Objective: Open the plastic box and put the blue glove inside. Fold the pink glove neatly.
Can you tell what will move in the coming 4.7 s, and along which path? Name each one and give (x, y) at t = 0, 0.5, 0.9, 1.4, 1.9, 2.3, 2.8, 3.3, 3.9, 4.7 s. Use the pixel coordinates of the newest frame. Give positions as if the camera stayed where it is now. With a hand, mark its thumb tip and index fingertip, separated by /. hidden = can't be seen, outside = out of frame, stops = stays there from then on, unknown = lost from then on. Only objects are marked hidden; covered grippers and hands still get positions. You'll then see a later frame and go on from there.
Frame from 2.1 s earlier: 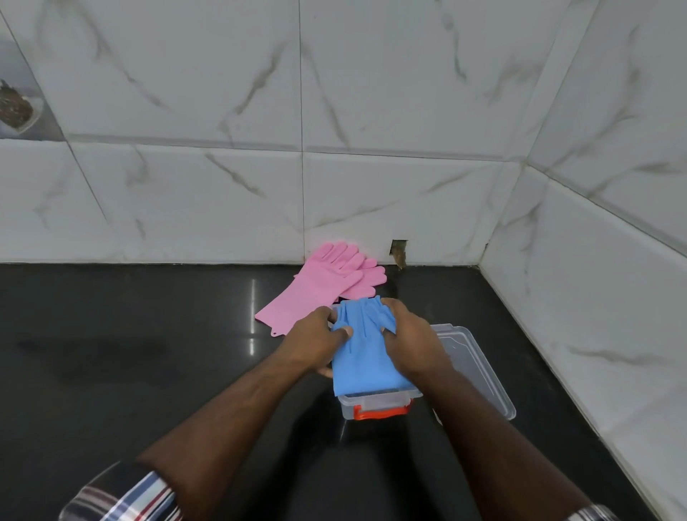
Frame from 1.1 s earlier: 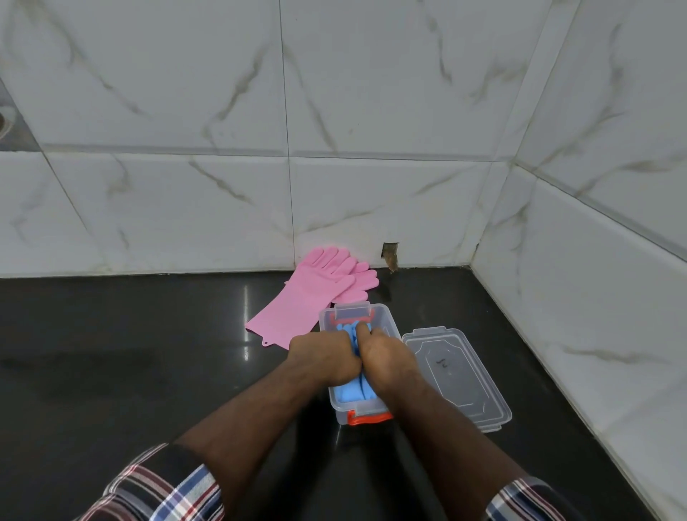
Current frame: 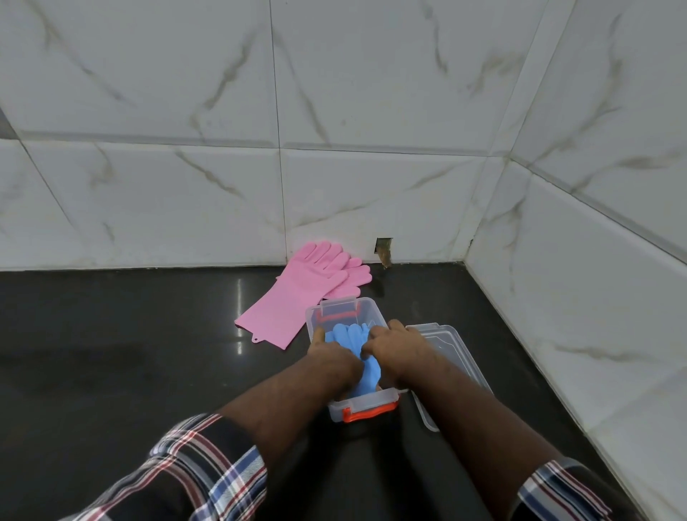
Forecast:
blue rubber glove: (360, 352) (361, 350) (351, 367) (371, 346) (406, 345) (421, 383) (444, 362) stops
clear plastic box with red latches: (356, 360) (356, 360) (353, 363) (375, 358) (409, 357) (442, 363) (446, 359) stops
pink rubber glove: (293, 293) (293, 293) (293, 293) (293, 293) (293, 293) (293, 293) (293, 293) (294, 281) (296, 302) (309, 313)
left hand: (348, 385)/(357, 349) (358, 379)/(358, 347) (335, 370)/(338, 357) (376, 384)/(373, 352) (405, 365)/(397, 359) (350, 351)/(354, 332) (286, 354)/(282, 345) (307, 314)/(306, 301) (304, 273)/(297, 257) (272, 289)/(274, 273)
right hand: (375, 379)/(361, 354) (374, 381)/(362, 354) (363, 355)/(357, 346) (374, 372)/(375, 343) (412, 364)/(415, 352) (397, 320)/(393, 324) (301, 350)/(304, 355) (328, 293)/(333, 288) (312, 263)/(312, 255) (340, 304)/(331, 296)

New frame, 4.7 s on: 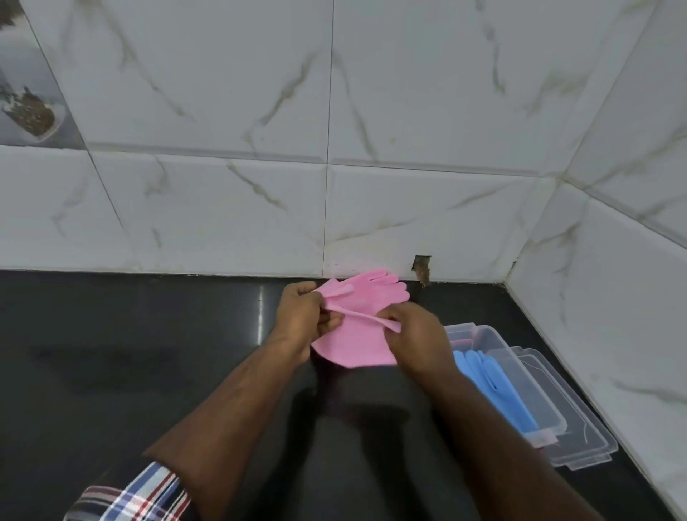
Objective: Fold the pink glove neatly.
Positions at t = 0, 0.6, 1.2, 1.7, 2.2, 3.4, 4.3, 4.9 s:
pink rubber glove: (356, 333) (331, 375) (331, 375) (329, 387) (331, 411) (333, 425) (334, 432) (334, 432)
left hand: (318, 305)/(322, 289) (288, 406)/(295, 375) (290, 401)/(294, 388) (291, 415)/(290, 418) (304, 431)/(309, 374) (299, 464)/(313, 385) (334, 391)/(333, 354) (350, 341)/(356, 319)
right hand: (387, 325)/(378, 316) (374, 422)/(355, 398) (385, 432)/(368, 407) (386, 432)/(374, 415) (367, 428)/(366, 385) (358, 454)/(355, 398) (363, 383)/(361, 357) (360, 318)/(368, 307)

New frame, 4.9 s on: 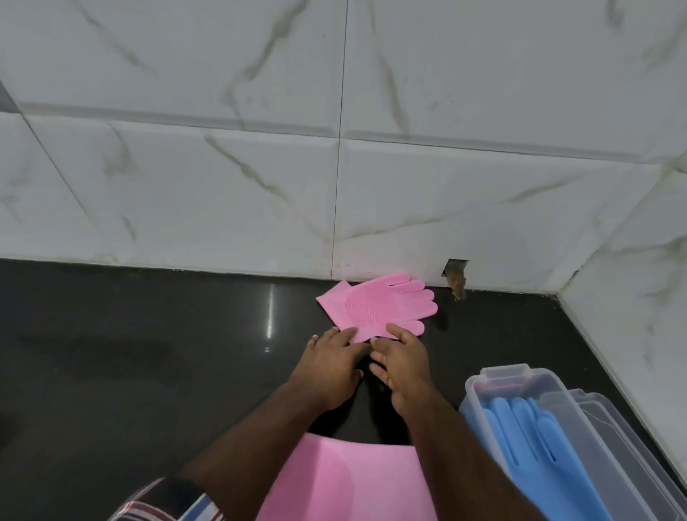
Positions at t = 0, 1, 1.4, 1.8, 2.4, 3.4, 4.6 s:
pink rubber glove: (379, 307) (374, 349) (353, 404) (351, 432) (413, 395) (396, 459) (333, 492)
left hand: (360, 370)/(369, 340) (336, 301)/(326, 336) (339, 359)/(349, 345) (346, 405)/(376, 353) (420, 353)/(436, 379) (366, 414)/(369, 410) (243, 436)/(243, 425)
right hand: (374, 343)/(385, 326) (400, 319)/(402, 299) (418, 357)/(429, 322) (456, 393)/(405, 394) (430, 404)/(415, 352) (380, 444)/(386, 426) (447, 481)/(451, 441)

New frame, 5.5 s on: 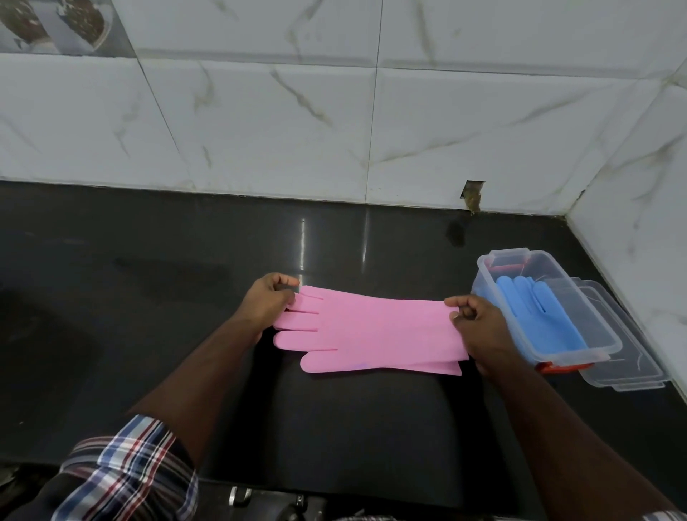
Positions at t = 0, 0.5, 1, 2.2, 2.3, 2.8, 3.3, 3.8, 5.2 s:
left hand: (287, 302)/(296, 287) (283, 299)/(292, 286) (284, 297)/(291, 288) (274, 330)/(267, 325) (274, 343)/(266, 329) (282, 344)/(274, 331) (370, 332)/(365, 299) (401, 359)/(398, 304) (416, 315)/(424, 295)
right hand: (454, 313)/(449, 301) (447, 321)/(442, 310) (448, 322)/(450, 313) (321, 357)/(319, 353) (323, 354)/(316, 347) (323, 352)/(312, 343) (426, 320)/(421, 304) (442, 363)/(445, 331) (449, 309)/(459, 308)

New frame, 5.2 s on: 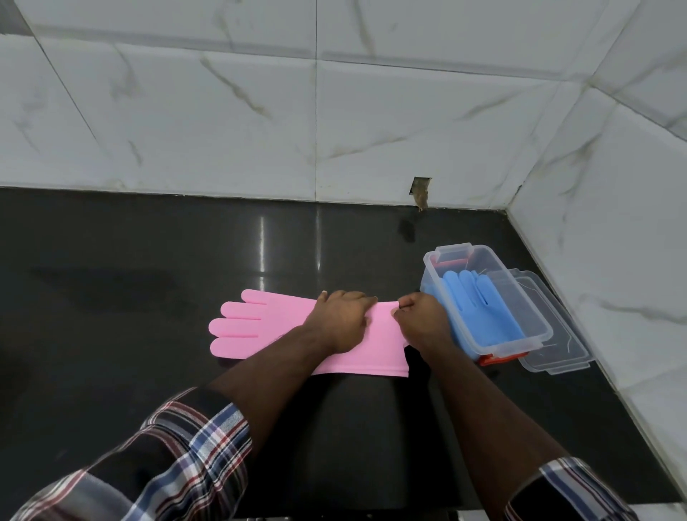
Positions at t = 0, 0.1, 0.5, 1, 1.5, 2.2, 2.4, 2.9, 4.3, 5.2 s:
pink rubber glove: hidden hidden hidden hidden hidden (327, 340) (326, 337) (268, 370) (253, 333) (249, 335)
pink rubber glove: (317, 333) (317, 332) (316, 333) (313, 334) (313, 334) (327, 334) (327, 331) (293, 331) (252, 326) (246, 328)
left hand: (366, 316)/(374, 294) (366, 315)/(377, 294) (367, 318)/(376, 292) (368, 326)/(376, 293) (365, 346)/(354, 301) (307, 366)/(309, 298) (305, 368)/(306, 295) (303, 368)/(303, 304) (220, 319)/(232, 312) (212, 320)/(230, 313)
right hand: (398, 307)/(409, 304) (395, 306)/(406, 300) (393, 305)/(405, 288) (389, 307)/(400, 280) (380, 336)/(383, 311) (383, 357)/(387, 295) (379, 350)/(382, 281) (278, 328)/(288, 247) (282, 327)/(302, 298) (274, 328)/(295, 298)

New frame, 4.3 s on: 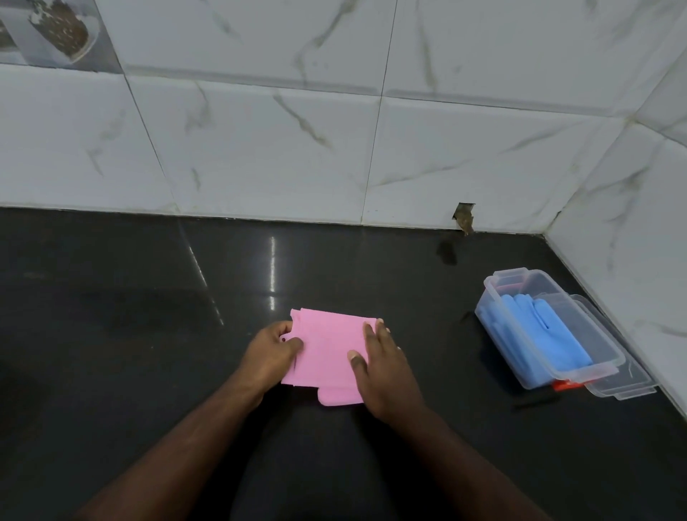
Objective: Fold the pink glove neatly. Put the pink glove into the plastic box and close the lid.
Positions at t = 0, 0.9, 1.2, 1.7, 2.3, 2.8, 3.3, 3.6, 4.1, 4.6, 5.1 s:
blue rubber glove: (545, 334) (545, 334) (545, 334) (545, 334) (545, 334) (545, 334) (545, 334) (558, 336) (495, 330) stops
clear plastic box with red latches: (547, 330) (547, 330) (547, 330) (547, 330) (547, 330) (547, 330) (539, 331) (543, 331) (489, 326) (498, 326) (498, 326)
left hand: (296, 343)/(308, 335) (287, 344)/(302, 336) (302, 347)/(307, 308) (327, 348)/(320, 318) (326, 351)/(318, 320) (348, 334)/(346, 293) (497, 348)/(484, 317) (527, 351)/(525, 334) (464, 334)/(447, 307) (360, 361)/(352, 327) (363, 383)/(349, 333)
right hand: (356, 351)/(369, 321) (346, 351)/(361, 321) (347, 349)/(361, 320) (340, 346)/(348, 313) (343, 351)/(350, 319) (372, 346)/(370, 312) (542, 312)/(539, 289) (581, 324)/(580, 307) (511, 315)/(520, 295) (388, 359)/(394, 333) (368, 350)/(370, 340)

